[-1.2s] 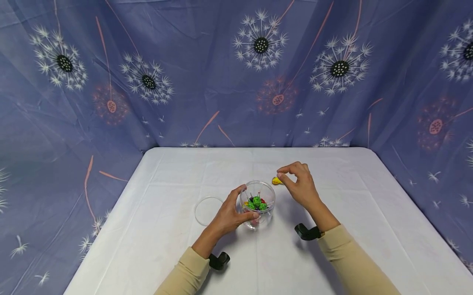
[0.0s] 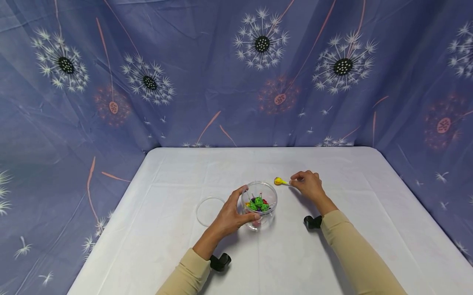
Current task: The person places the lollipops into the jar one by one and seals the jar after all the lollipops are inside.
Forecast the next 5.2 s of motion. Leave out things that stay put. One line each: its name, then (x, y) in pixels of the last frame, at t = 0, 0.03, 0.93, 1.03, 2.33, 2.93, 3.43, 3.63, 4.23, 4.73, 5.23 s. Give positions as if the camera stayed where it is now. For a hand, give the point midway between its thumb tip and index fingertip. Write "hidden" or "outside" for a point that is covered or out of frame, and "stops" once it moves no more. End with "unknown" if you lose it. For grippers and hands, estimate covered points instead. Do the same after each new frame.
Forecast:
yellow lollipop: (279, 181) (279, 181) (280, 181) (280, 181) (280, 178) (270, 182) (260, 197) (259, 201) (261, 207) (263, 219) (263, 219)
right hand: (296, 181) (296, 181) (297, 184) (297, 183) (286, 169) (275, 172) (265, 188) (263, 192) (265, 199) (271, 191) (279, 190)

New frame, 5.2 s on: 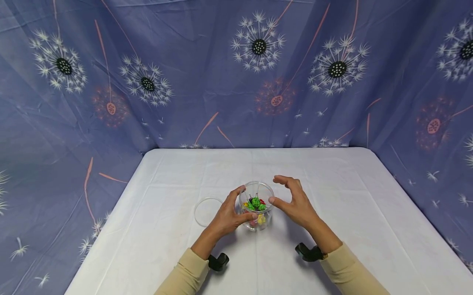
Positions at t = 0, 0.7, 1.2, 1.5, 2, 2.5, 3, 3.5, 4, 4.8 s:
right hand: (276, 189) (269, 203) stops

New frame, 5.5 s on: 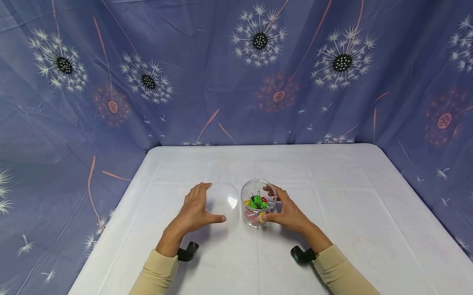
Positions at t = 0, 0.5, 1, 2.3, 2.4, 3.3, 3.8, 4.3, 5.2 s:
clear round plastic lid: (222, 199) (223, 194) (226, 189) (261, 191) (261, 192) (257, 194) stops
left hand: (222, 202) (224, 198) (234, 189) (268, 189) (268, 190) (257, 197) stops

